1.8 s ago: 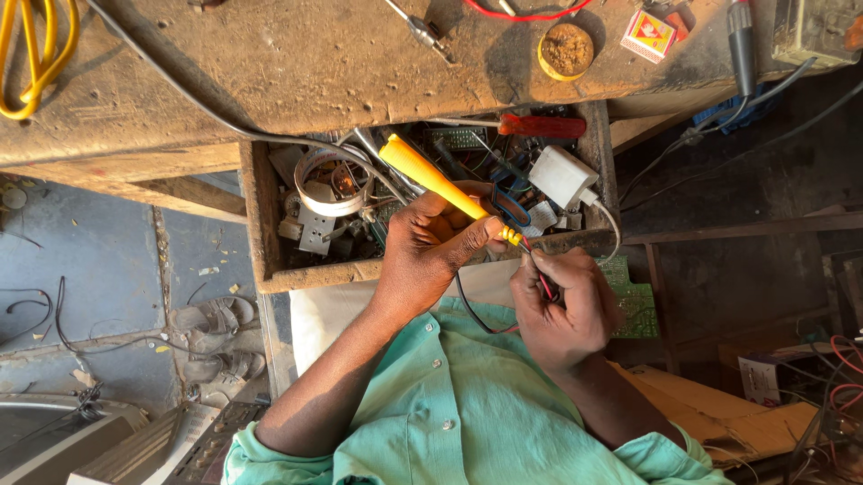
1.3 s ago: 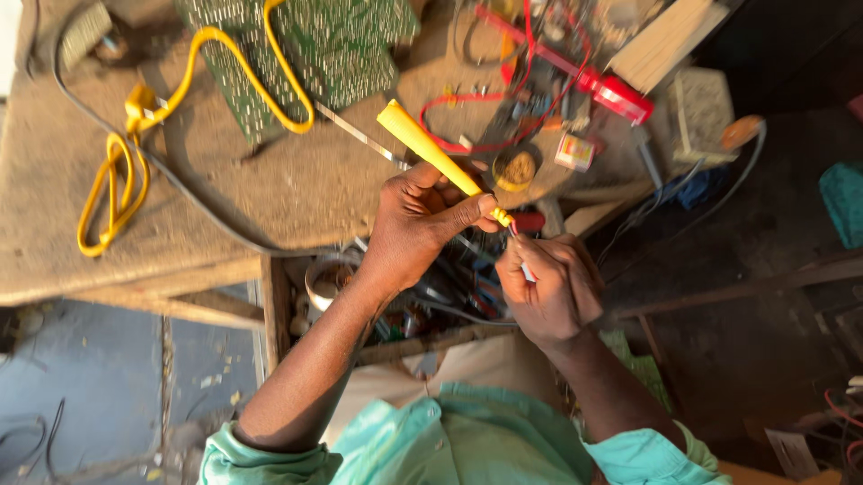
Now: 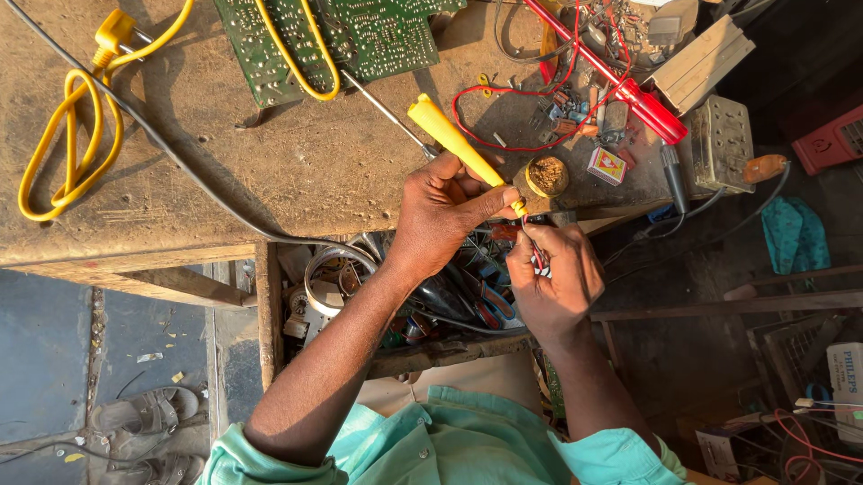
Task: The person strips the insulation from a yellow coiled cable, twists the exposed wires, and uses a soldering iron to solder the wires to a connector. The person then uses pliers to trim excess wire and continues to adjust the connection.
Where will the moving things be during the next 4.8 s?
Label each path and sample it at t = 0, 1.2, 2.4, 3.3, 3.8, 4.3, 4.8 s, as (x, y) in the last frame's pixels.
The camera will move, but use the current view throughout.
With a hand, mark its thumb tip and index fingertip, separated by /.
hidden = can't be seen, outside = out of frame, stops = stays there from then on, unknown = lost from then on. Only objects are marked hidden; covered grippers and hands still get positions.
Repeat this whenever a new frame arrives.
yellow plastic soldering iron handle: (465, 151) (453, 170) (449, 182) (459, 184) (464, 179) (468, 188) (470, 196)
left hand: (507, 195)/(500, 170) (511, 205)/(501, 167) (509, 211)/(498, 170) (516, 213)/(506, 180) (513, 215)/(508, 194) (514, 217)/(510, 195) (515, 223)/(519, 197)
right hand: (523, 233)/(534, 225) (530, 237)/(535, 226) (529, 230)/(533, 223) (541, 228)/(537, 220) (538, 228)/(540, 224) (548, 232)/(536, 228) (544, 241)/(549, 236)

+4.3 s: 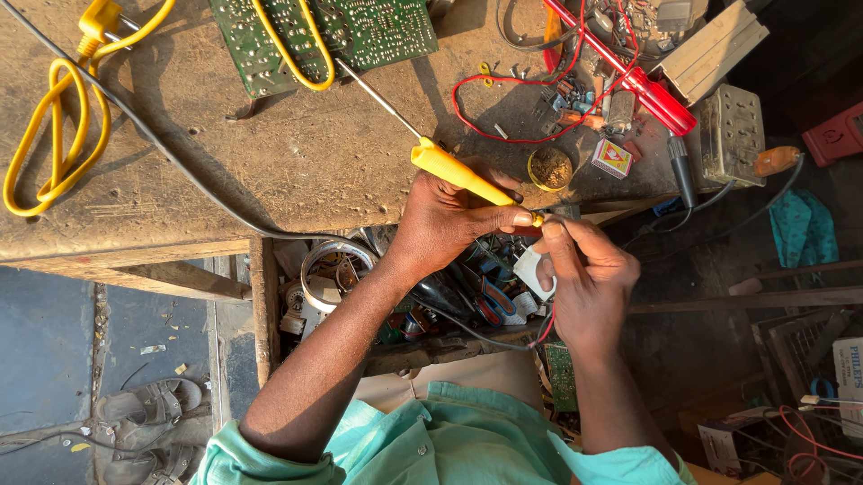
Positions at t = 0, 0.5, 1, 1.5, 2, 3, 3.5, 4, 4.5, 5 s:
yellow plastic soldering iron handle: (471, 182) (472, 190) (487, 166) (488, 163) (493, 164) (475, 206) (478, 200) (478, 207) stops
left hand: (517, 212)/(513, 189) (518, 218)/(522, 191) (518, 219)/(511, 214) (517, 214)/(512, 202) (517, 216)/(512, 206) (518, 236)/(522, 206) (513, 235)/(519, 215) stops
right hand: (552, 227)/(540, 223) (547, 237)/(553, 232) (550, 234)/(558, 233) (551, 240)/(562, 236) (544, 250)/(550, 232) (550, 247)/(550, 243) (551, 255)/(548, 255) (547, 265)/(555, 255) (545, 263)/(555, 264) (545, 266)/(548, 257)

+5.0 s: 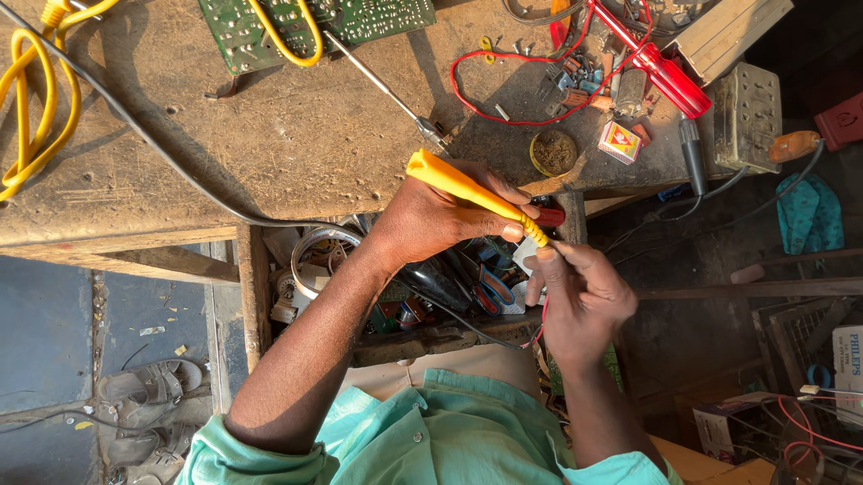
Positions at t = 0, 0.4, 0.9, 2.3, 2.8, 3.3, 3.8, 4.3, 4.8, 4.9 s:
yellow plastic soldering iron handle: (477, 194) (476, 199) (474, 200) (492, 200) (475, 179) (460, 159) (453, 193) (467, 210) (471, 225) (472, 225)
grey cable with red and black wire ends: (286, 224) (285, 224) (285, 225) (256, 210) (255, 202) (253, 194) (268, 243) (275, 245) stops
left hand: (518, 228)/(523, 206) (522, 230)/(535, 204) (519, 233)/(534, 208) (534, 231)/(548, 208) unknown
right hand: (547, 255)/(549, 246) (548, 255)/(550, 242) (545, 251)/(556, 248) (564, 252)/(559, 249) unknown

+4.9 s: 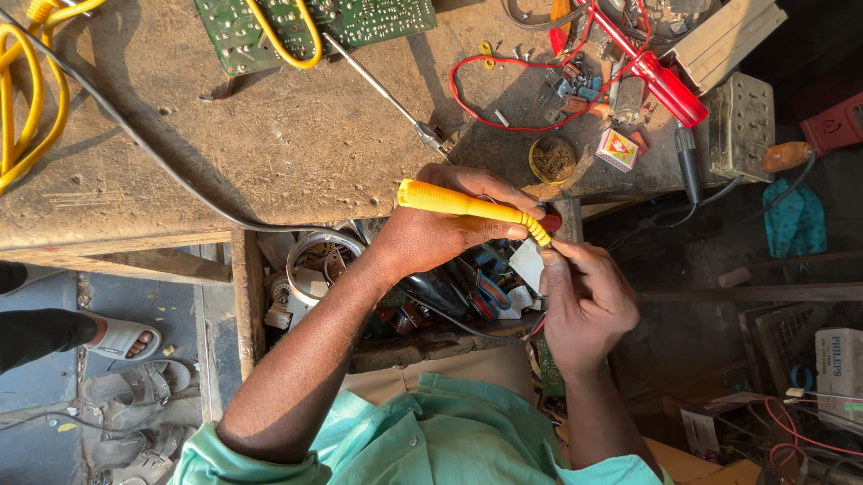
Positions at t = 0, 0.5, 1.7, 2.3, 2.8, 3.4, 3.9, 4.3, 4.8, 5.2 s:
yellow plastic soldering iron handle: (473, 206) (470, 207) (481, 203) (484, 206) (503, 183) (504, 187) (501, 187) (499, 184) (479, 217) (480, 214)
left hand: (521, 234)/(532, 208) (523, 233)/(534, 210) (527, 237)/(533, 212) (528, 236)/(534, 212) (520, 208)/(529, 218) (521, 214)/(532, 218) (520, 209)/(529, 220) (520, 212)/(528, 211) (531, 250)/(541, 224) (525, 253)/(528, 235)
right hand: (550, 255)/(557, 243) (546, 255)/(548, 249) (558, 261)/(567, 255) (544, 259)/(555, 239) (550, 266)/(552, 248) (552, 262)/(561, 251) (549, 269)/(560, 261) (555, 270)/(557, 263) (555, 266)/(553, 263) (549, 260)/(544, 259)

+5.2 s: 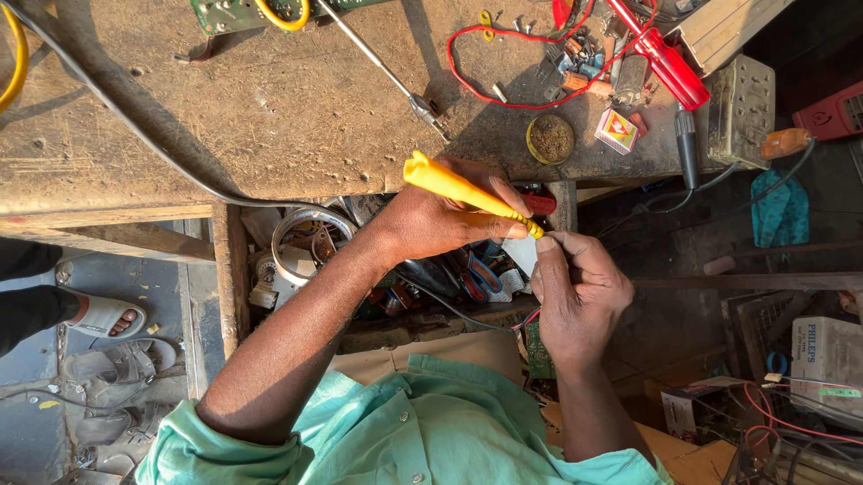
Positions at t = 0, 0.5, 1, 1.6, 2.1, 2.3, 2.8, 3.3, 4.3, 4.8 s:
left hand: (518, 236)/(522, 217) (515, 202)/(514, 188) (511, 216)/(518, 209) (508, 220)/(513, 214) (511, 217)/(513, 212) (511, 215)/(515, 212) (513, 211)/(519, 212) (510, 215)/(514, 210) (514, 215)/(513, 212) (517, 226)/(514, 220)
right hand: (543, 243)/(538, 242) (550, 245)/(553, 243) (549, 252)/(553, 251) (541, 255)/(545, 244) (534, 255)/(538, 240) (532, 260)/(543, 244) (532, 260)/(533, 244) (540, 261)/(537, 246) (536, 252)/(537, 238) (537, 259)/(545, 247)

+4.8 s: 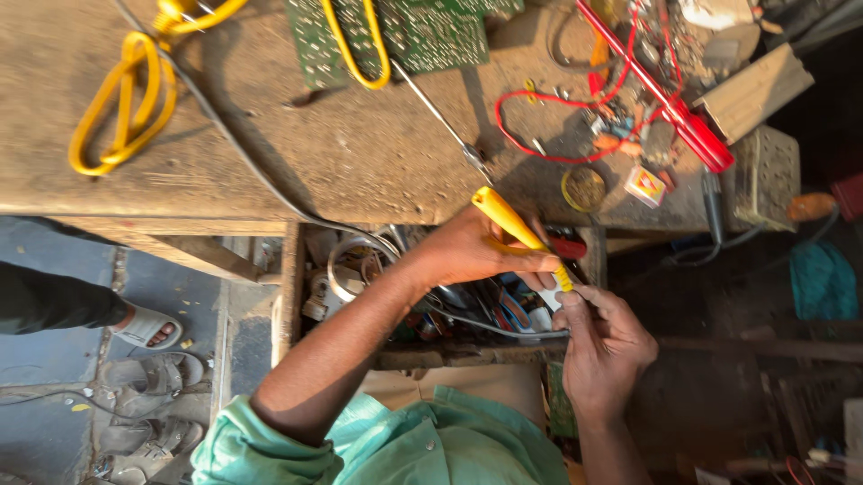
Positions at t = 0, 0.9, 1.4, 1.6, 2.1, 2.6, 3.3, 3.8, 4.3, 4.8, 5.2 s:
yellow plastic soldering iron handle: (523, 233) (519, 222) (524, 230) (522, 233) (518, 233) (523, 237) (508, 247) (524, 241) (512, 246) (506, 235) (488, 236)
left hand: (553, 262)/(550, 258) (553, 251)/(551, 251) (555, 256)/(550, 257) (553, 259)/(547, 258) (547, 271)/(541, 265) (550, 262)/(554, 248) (510, 178)/(535, 172) (519, 183)/(532, 189) (514, 181)/(514, 192) (497, 162)/(506, 173) (461, 127)/(483, 142)
right hand: (569, 297)/(577, 286) (576, 307)/(585, 295) (571, 308)/(577, 288) (574, 300)/(577, 283) (562, 300)/(567, 284) (561, 296)/(561, 277) (503, 317)/(505, 302) (530, 304)/(523, 289) (515, 275)/(506, 266) (510, 278)/(502, 268) (572, 278)/(592, 249)

